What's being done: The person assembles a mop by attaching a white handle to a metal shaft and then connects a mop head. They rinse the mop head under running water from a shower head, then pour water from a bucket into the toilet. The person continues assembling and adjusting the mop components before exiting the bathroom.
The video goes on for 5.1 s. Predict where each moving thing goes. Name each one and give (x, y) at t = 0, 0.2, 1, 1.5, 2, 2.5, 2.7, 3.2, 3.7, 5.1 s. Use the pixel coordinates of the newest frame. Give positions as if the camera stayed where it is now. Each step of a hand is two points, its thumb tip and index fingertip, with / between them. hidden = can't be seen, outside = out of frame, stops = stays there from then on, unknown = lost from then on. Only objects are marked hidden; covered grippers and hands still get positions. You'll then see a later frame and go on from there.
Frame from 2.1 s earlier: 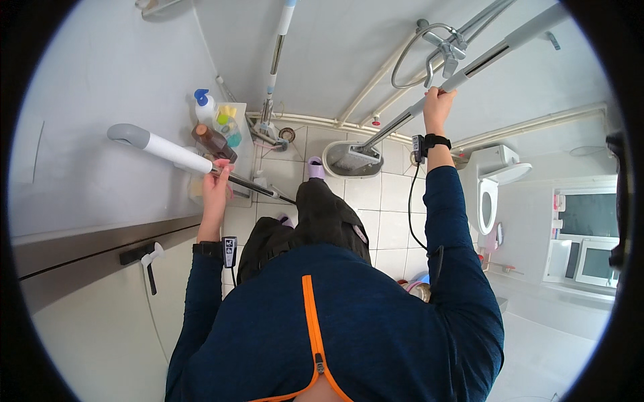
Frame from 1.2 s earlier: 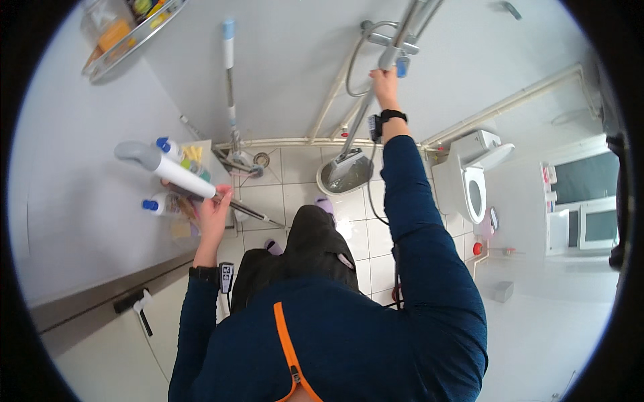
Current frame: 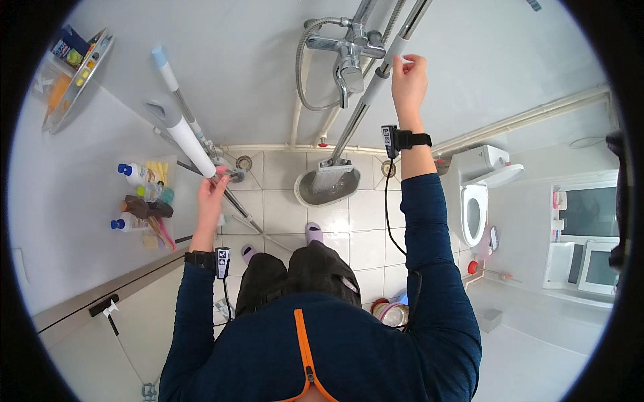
floor squeegee with white handle: (223, 188) (214, 193) (195, 208) (229, 211) (298, 259) (290, 284) (274, 290) (300, 343) (285, 359) (274, 346)
flat mop with grey handle: (376, 83) (374, 85) (368, 86) (234, 235) stops
left hand: (225, 177)/(226, 170) (215, 182)/(216, 175) (198, 199)/(199, 191) (248, 220)/(249, 202) (325, 264)/(327, 254) (302, 276)/(307, 274) (286, 281)/(295, 276) (316, 335)/(325, 329) (299, 342)/(307, 339) (263, 290)/(277, 297)
right hand: (393, 60)/(400, 62) (382, 42)/(377, 56) (369, 38)/(378, 27) (207, 209)/(212, 189) (260, 254)/(268, 254) (293, 317)/(301, 319) (269, 326)/(277, 329) (293, 371)/(299, 375) outside/(290, 399) outside

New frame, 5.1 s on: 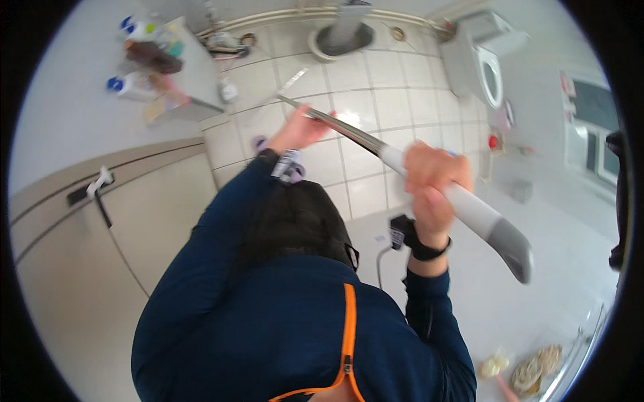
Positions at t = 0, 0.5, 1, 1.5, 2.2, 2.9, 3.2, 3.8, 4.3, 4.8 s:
floor squeegee with white handle: (357, 136) (330, 101) (290, 33) (344, 45) (357, 66) (362, 74) (319, 1) outside outside outside
left hand: (311, 106)/(329, 115) (297, 90)/(295, 94) (267, 59)/(269, 57) (313, 61)/(316, 61) (327, 69)/(331, 69) (346, 85)/(347, 86) (307, 29)/(306, 30) outside outside outside
right hand: (430, 193)/(437, 186) (468, 108)/(450, 117) outside outside (477, 35)/(469, 47) outside/(459, 8) unknown

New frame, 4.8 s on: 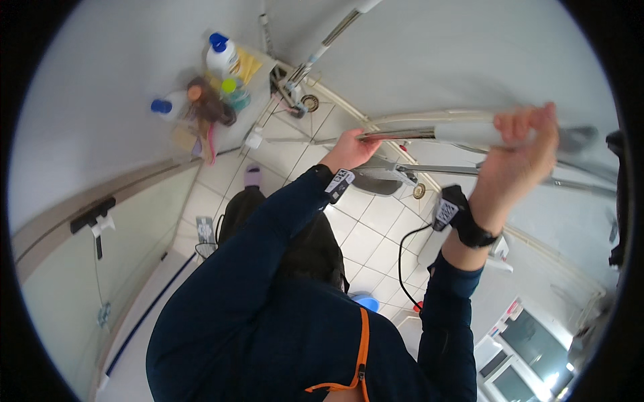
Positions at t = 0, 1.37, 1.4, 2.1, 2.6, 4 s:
floor squeegee with white handle: (402, 134) (410, 76) stops
flat mop with grey handle: (471, 172) (491, 162) (489, 161) (461, 142) (378, 118) (415, 154)
chrome faucet lever: hidden (515, 182) (515, 182) (515, 182) (518, 182) (535, 217)
left hand: (365, 126)/(375, 131) (441, 113)/(438, 98) (452, 119)/(450, 104) (599, 161)/(585, 157) outside/(367, 2) (476, 54)/(475, 55)
right hand: (547, 113)/(538, 111) (516, 170)/(524, 171) (517, 164)/(524, 165) (444, 155)/(449, 140) (505, 181)/(501, 175) (390, 172)/(369, 166)

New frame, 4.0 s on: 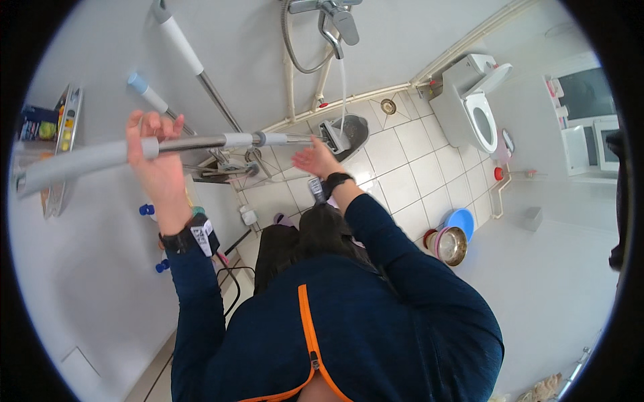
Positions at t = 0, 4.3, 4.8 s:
flat mop with grey handle: (240, 140) (269, 168) (242, 159)
right hand: (312, 137)/(302, 150) (317, 141)/(317, 143) (279, 131)/(293, 130)

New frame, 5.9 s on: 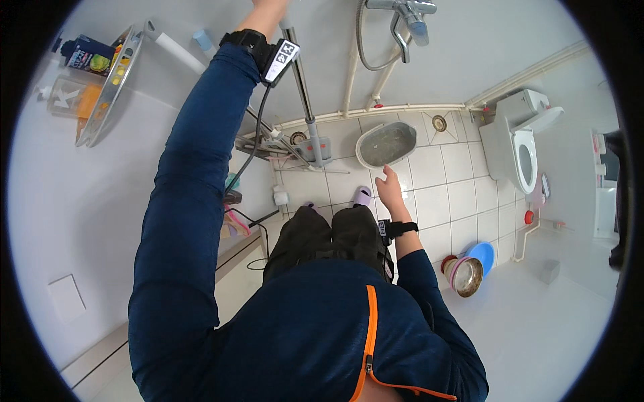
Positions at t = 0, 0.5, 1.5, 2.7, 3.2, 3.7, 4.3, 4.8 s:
flat mop with grey handle: (306, 100) (306, 103) (290, 121) stops
grey oval bucket: (386, 145) (386, 145) (386, 145) (384, 149) (414, 157) (448, 164) stops
left hand: outside outside (331, 174)/(330, 174) (352, 168)/(342, 163) (384, 163)/(378, 161) (422, 163)/(419, 161) (502, 147)/(495, 141) (479, 148)/(474, 143)
right hand: (378, 179)/(386, 166) (387, 209)/(398, 200) (441, 209)/(436, 209) (408, 152)/(412, 153) (436, 165)/(438, 167) (469, 174)/(467, 176) (524, 195)/(521, 196) unknown

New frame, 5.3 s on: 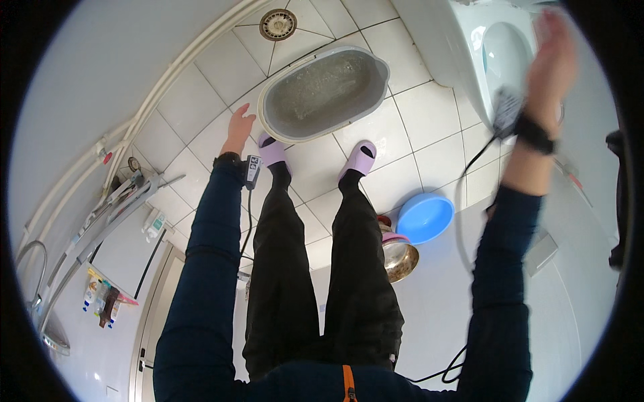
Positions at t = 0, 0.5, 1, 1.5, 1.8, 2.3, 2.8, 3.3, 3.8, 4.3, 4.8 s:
grey oval bucket: (324, 94) (325, 96) (331, 129) (430, 179) (493, 190) (515, 180) (527, 188) (533, 193) (545, 197) (549, 195) (564, 190)
left hand: (255, 116)/(249, 104) (285, 86)/(281, 74) (282, 126)/(280, 122) (387, 173)/(385, 165) (485, 195)/(476, 192) (510, 168)/(502, 174) (519, 179)/(515, 187) (528, 185)/(523, 191) (540, 182)/(536, 187) (536, 174)/(536, 182) (530, 193)/(531, 196)

